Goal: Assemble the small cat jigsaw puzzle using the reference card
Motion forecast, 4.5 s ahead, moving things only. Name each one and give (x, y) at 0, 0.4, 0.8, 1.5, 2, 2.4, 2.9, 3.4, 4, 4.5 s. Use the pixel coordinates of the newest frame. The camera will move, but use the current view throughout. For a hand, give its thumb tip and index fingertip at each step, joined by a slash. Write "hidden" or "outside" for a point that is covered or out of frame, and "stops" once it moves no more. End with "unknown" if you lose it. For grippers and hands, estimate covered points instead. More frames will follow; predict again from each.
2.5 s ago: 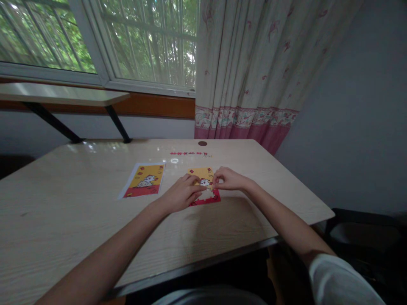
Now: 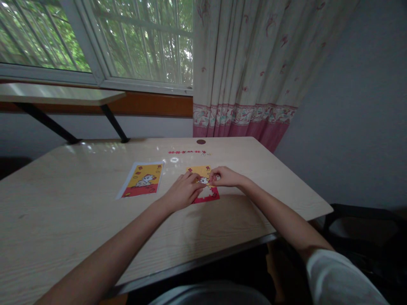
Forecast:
white patterned jigsaw piece: hidden hidden hidden (214, 160) (209, 169) (201, 176) (197, 173) (199, 175) (201, 185) (201, 186)
left hand: (202, 190)/(206, 187) (196, 187)/(201, 182) (184, 179)/(186, 176) (184, 181)/(188, 178) (194, 181)/(198, 181) (197, 178)/(198, 180) (191, 172)/(192, 176) (193, 174)/(194, 177) (184, 184)/(191, 185) (186, 189)/(194, 192)
right hand: (213, 184)/(210, 183) (212, 184)/(211, 184) (215, 165)/(211, 165) (214, 162)/(213, 161) (208, 171)/(208, 168) (198, 178)/(204, 173) (203, 174)/(202, 173) (202, 176)/(202, 176) (202, 187)/(202, 187) (202, 187)/(202, 188)

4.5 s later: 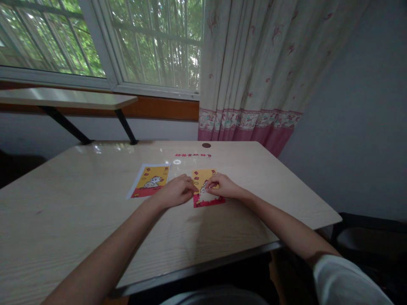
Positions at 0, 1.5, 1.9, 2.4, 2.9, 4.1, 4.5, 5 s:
white patterned jigsaw piece: hidden (221, 165) (225, 169) (210, 177) (205, 177) (209, 187) stops
left hand: (191, 192)/(199, 195) (193, 194)/(202, 194) (193, 193)/(201, 194) (202, 183)/(204, 184) (203, 180)/(203, 183) (196, 193)/(206, 191) (203, 194)/(204, 194) (191, 187)/(195, 186)
right hand: (207, 190)/(206, 191) (222, 168)/(221, 168) (227, 172)/(223, 169) (210, 180)/(209, 176) (208, 181)/(207, 177) (211, 189)/(209, 188) (211, 190)/(211, 190) (218, 179)/(216, 177)

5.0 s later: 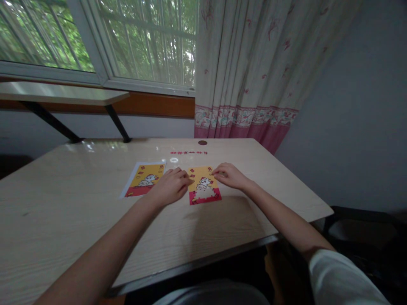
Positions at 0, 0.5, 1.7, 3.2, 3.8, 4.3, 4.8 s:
red jigsaw piece: (205, 152) (205, 152) (205, 152) hidden (217, 161) (216, 160) (212, 163)
red jigsaw piece: (186, 152) (186, 152) (186, 152) (193, 161) stops
left hand: (187, 185)/(191, 184) (191, 182)/(192, 179) (186, 176)/(190, 174) (190, 169)/(193, 162) (174, 169)/(176, 168) (174, 170)/(176, 169) (175, 172)/(177, 172)
right hand: (214, 176)/(212, 175) (212, 181)/(209, 176) (210, 177)/(205, 174) (204, 167)/(201, 162) (217, 162)/(216, 160) (217, 161)/(216, 160) (213, 163)/(211, 161)

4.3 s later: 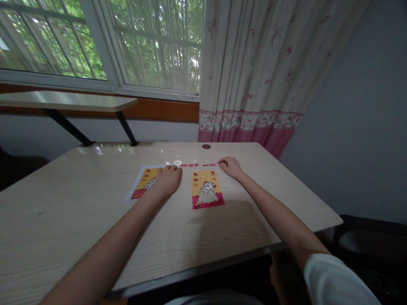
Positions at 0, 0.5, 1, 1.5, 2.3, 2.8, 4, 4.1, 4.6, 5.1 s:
red jigsaw piece: (219, 164) (215, 166) (207, 177) (206, 176) (214, 194) stops
left hand: (178, 174)/(181, 172) (179, 175)/(182, 175) (205, 180)/(206, 184) (203, 179)/(205, 181) (199, 188)/(204, 189) (203, 196)/(215, 197) (204, 196)/(214, 196) (200, 191)/(210, 190) (192, 189)/(193, 179) (192, 188)/(193, 178)
right hand: (220, 165)/(219, 163) (217, 167)/(215, 165) (209, 179)/(209, 174) (210, 178)/(208, 172) (217, 197)/(214, 193) (217, 198)/(215, 193) (215, 195)/(215, 192) (216, 191)/(215, 190) (218, 188)/(214, 178) (215, 174)/(213, 171)

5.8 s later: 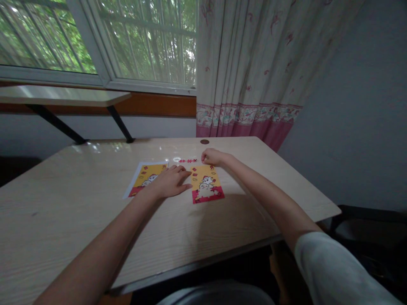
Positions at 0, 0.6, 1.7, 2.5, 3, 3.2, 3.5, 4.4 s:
red jigsaw piece: (203, 160) (214, 167) (208, 173) (213, 186) (212, 186) stops
left hand: (191, 185)/(191, 174) (197, 177)/(199, 173) (203, 172)/(203, 175) (204, 185)/(200, 174) stops
right hand: (204, 163)/(203, 162) (215, 167)/(217, 164) (214, 172)/(213, 171) (212, 189)/(213, 189) (210, 188)/(212, 186) stops

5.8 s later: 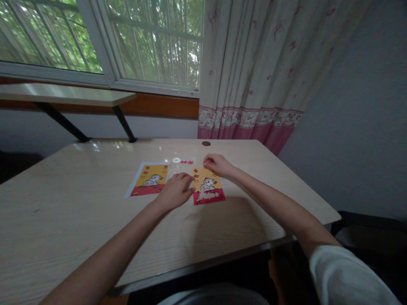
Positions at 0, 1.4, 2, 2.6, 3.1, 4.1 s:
red jigsaw piece: (205, 164) (206, 178) (205, 192) stops
left hand: (194, 187)/(195, 180) (198, 177)/(198, 181) (194, 189)/(193, 180) (190, 190)/(200, 189) (193, 194)/(202, 194) (192, 193)/(202, 197)
right hand: (205, 165)/(203, 164) (209, 182)/(209, 176) (205, 193)/(205, 188) (205, 195)/(205, 189) (206, 194)/(204, 192) (207, 197)/(203, 195)

